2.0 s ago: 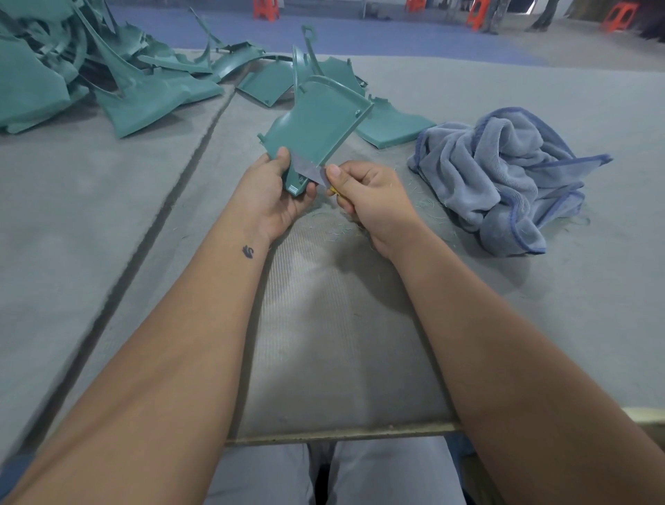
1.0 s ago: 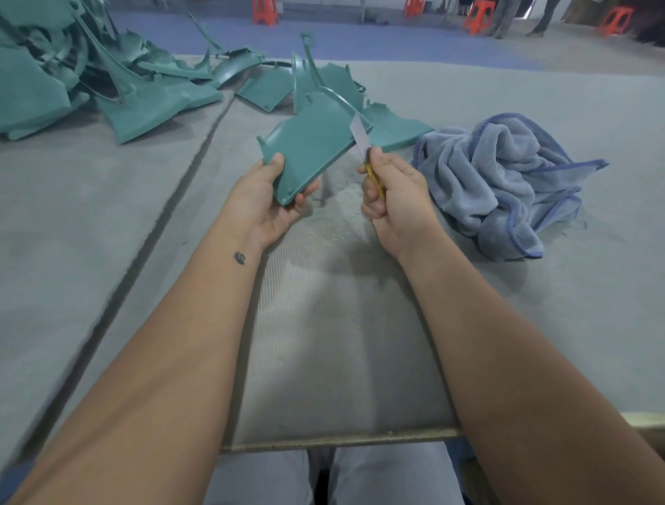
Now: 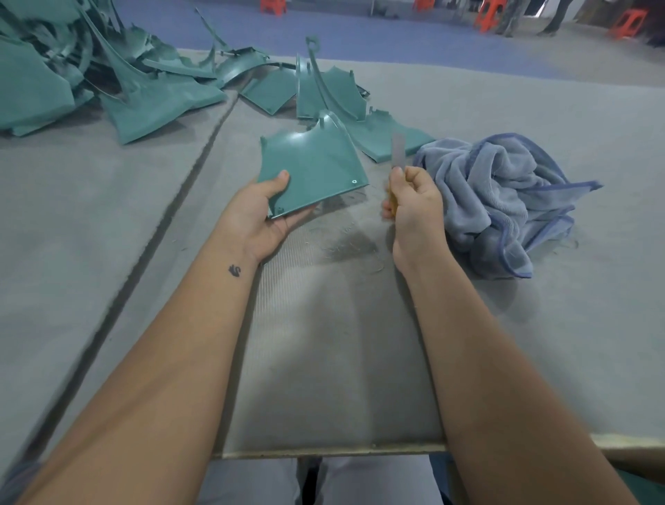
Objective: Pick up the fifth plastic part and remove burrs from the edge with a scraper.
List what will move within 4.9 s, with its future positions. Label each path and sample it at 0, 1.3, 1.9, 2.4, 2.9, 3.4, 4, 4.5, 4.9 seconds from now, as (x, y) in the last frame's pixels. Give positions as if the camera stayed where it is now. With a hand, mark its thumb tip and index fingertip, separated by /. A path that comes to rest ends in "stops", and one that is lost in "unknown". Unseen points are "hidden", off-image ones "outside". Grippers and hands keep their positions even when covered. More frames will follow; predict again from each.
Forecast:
green plastic part: (312, 167) (303, 159) (299, 156) (301, 155) (296, 129) (295, 130) (293, 126) (292, 171) (294, 157)
yellow-handled scraper knife: (397, 172) (372, 179) (363, 189) (333, 205) (373, 185) (364, 184) (337, 200) (408, 164) (376, 167)
left hand: (291, 176)/(297, 166) (278, 176)/(282, 159) (280, 177)/(281, 159) (279, 176)/(281, 159) (291, 172)/(281, 148) (289, 171)/(278, 148) (287, 169)/(281, 150) (261, 180)/(264, 160) (219, 185)/(229, 177)
right hand: (395, 172)/(391, 180) (376, 182)/(362, 193) (365, 191)/(356, 208) (342, 206)/(340, 228) (375, 184)/(365, 199) (370, 187)/(368, 202) (344, 200)/(342, 217) (396, 171)/(395, 177) (378, 172)/(372, 192)

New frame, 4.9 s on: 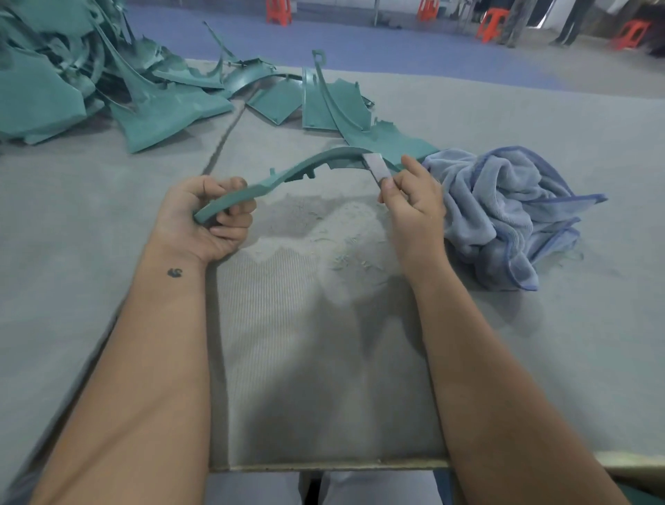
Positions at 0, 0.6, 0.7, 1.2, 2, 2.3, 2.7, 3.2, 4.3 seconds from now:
green plastic part: (301, 169) (293, 183) (298, 202) (315, 196) (335, 152) (314, 159) (288, 154) (303, 167) (307, 183)
yellow-handled scraper knife: (382, 179) (379, 182) (369, 188) (365, 191) (383, 178) (360, 180) (344, 196) (326, 215) (346, 197)
left hand: (227, 196)/(237, 188) (243, 196)/(254, 188) (259, 199)/(271, 189) (339, 216)/(317, 159) (322, 219)/(265, 119) (324, 185)/(331, 184) (306, 187)/(300, 175) (314, 198)/(315, 186) (298, 194)/(308, 189)
right hand: (385, 183)/(378, 203) (376, 173)/(367, 188) (367, 178)/(358, 189) (362, 183)/(352, 190) (382, 175)/(370, 170) (358, 176)/(350, 172) (366, 178)/(341, 201) (332, 207)/(329, 229) (349, 192)/(346, 214)

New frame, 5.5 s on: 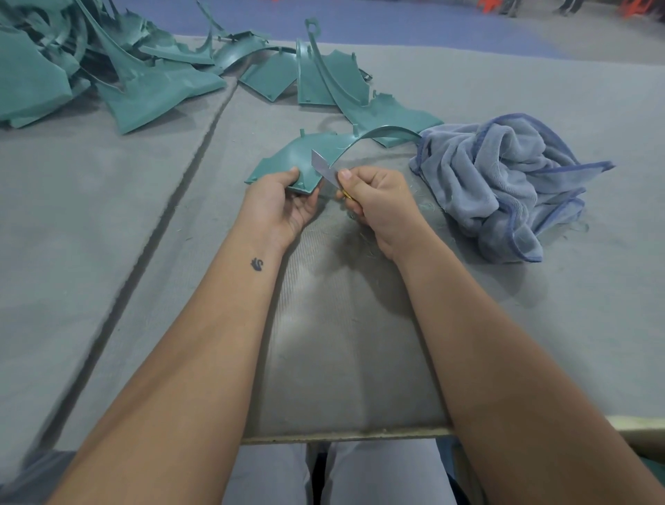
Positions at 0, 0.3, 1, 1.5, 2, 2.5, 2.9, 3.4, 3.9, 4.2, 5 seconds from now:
green plastic part: (301, 156) (299, 157) (302, 159) (300, 161) (294, 153) (291, 140) (289, 104) (297, 110) (260, 149) (257, 156) (240, 158)
yellow-handled scraper knife: (335, 179) (336, 176) (344, 169) (358, 164) (403, 154) (404, 162) (402, 175) (400, 179) (375, 191) (328, 175) (339, 169)
left hand: (300, 172)/(305, 164) (300, 172)/(306, 164) (300, 172)/(305, 166) (296, 174)/(299, 167) (285, 168)/(287, 160) (272, 163)/(276, 142) (214, 119)/(275, 128) (252, 133)/(296, 134) (296, 152)/(314, 158) (294, 153)/(311, 157) (276, 153)/(290, 155)
right hand: (340, 172)/(336, 195) (343, 170)/(340, 195) (352, 164)/(348, 188) (369, 158)/(363, 178) (404, 153)/(394, 165) (388, 145)/(389, 154) (384, 150)/(391, 155) (392, 146)/(394, 152) (354, 162)/(361, 168) (332, 168)/(330, 188) (342, 164)/(343, 183)

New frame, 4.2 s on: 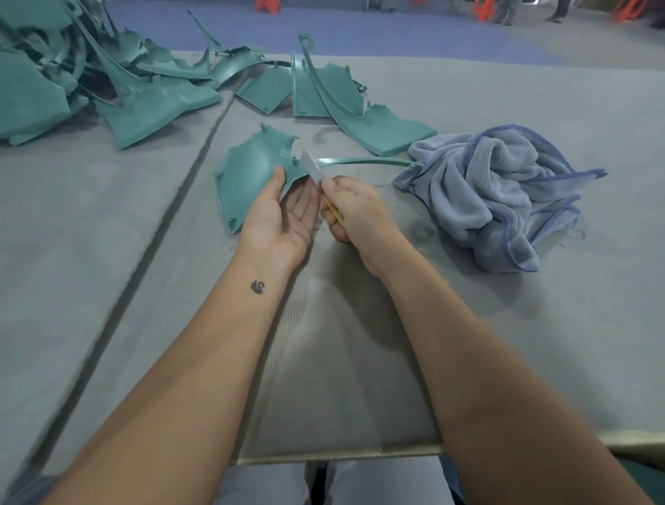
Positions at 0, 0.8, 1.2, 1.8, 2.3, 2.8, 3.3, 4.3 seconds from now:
green plastic part: (251, 170) (234, 172) (243, 170) (248, 174) (248, 171) (250, 173) (230, 166) (227, 172)
yellow-handled scraper knife: (322, 187) (333, 181) (315, 191) (323, 185) (324, 184) (327, 181) (363, 155) (365, 173)
left hand: (288, 166)/(305, 169) (270, 166)/(284, 168) (282, 168)/(298, 168) (289, 168)/(304, 168) (286, 167)/(302, 165) (292, 168)/(307, 168) (261, 166)/(274, 166) (267, 167)/(285, 159)
right hand: (326, 180)/(324, 200) (336, 176)/(337, 195) (319, 183)/(320, 205) (331, 181)/(332, 204) (331, 180)/(332, 201) (335, 178)/(339, 201) (351, 162)/(359, 179) (373, 169)/(362, 189)

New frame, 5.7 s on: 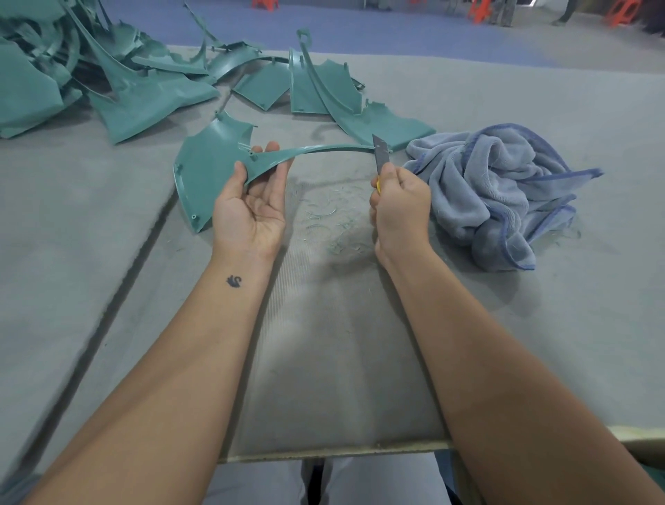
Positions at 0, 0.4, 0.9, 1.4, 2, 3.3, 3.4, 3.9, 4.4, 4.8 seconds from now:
green plastic part: (213, 161) (230, 162) (272, 142) (309, 120) (314, 96) (323, 106) (330, 105) (336, 105) (353, 128) (348, 135)
yellow-handled scraper knife: (381, 167) (403, 144) (342, 159) (347, 163) (342, 158) (319, 188) (319, 188) (319, 182) (364, 159) (328, 173)
left hand: (247, 158)/(264, 149) (233, 162)/(270, 156) (302, 185)/(296, 177) (281, 182)/(292, 152) (291, 181)/(302, 171) (330, 190)/(339, 184) (331, 189)/(337, 185) (336, 186)/(337, 189) (322, 187)/(323, 206) (324, 199)/(338, 185)
right hand: (384, 170)/(376, 188) (406, 149)/(395, 169) (342, 158)/(337, 168) (344, 168)/(340, 180) (353, 156)/(329, 179) (326, 181)/(340, 209) (326, 179)/(341, 209) (335, 172)/(346, 206) (372, 153)/(365, 179) (336, 173)/(332, 195)

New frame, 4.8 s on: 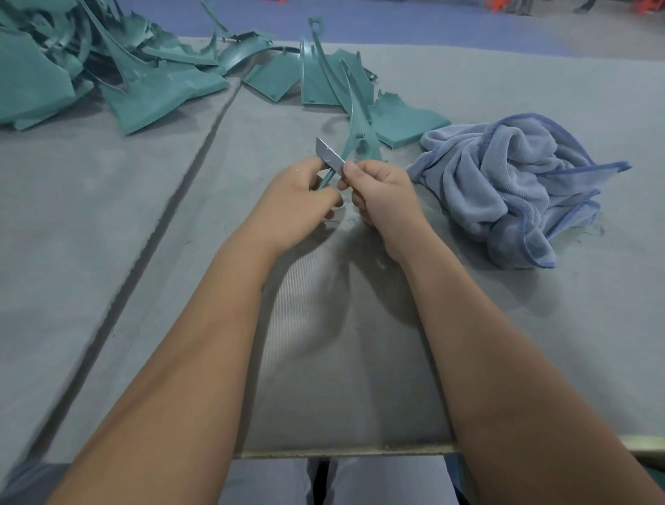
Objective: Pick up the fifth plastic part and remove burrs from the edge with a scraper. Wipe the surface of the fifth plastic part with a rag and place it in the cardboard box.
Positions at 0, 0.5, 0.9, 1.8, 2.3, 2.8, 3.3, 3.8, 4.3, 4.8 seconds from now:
green plastic part: (359, 125) (366, 121) (380, 125) (328, 130) (343, 129) (344, 129) (339, 120) (316, 87) (374, 98) (374, 103)
yellow-handled scraper knife: (339, 165) (349, 153) (380, 144) (384, 224) stops
blue-grey rag: (510, 186) (510, 186) (510, 186) (532, 183) (538, 165) (508, 191) (478, 159) (480, 169) (487, 186) (484, 183)
left hand: (333, 191)/(348, 177) (361, 157)/(321, 205) (339, 166)/(309, 205) (277, 146)/(278, 179) (302, 158)/(289, 196) (301, 157)/(297, 184) (297, 153)/(294, 183) (259, 125)/(275, 157) (288, 137)/(301, 175) (272, 131)/(293, 139)
right hand: (346, 165)/(343, 188) (361, 160)/(365, 188) (385, 145)/(386, 173) (457, 128)/(446, 133) (457, 112)/(450, 131) (418, 180)/(441, 154) (478, 122)/(426, 106) (516, 136)/(486, 100) (398, 136)/(439, 138) (453, 144)/(429, 145)

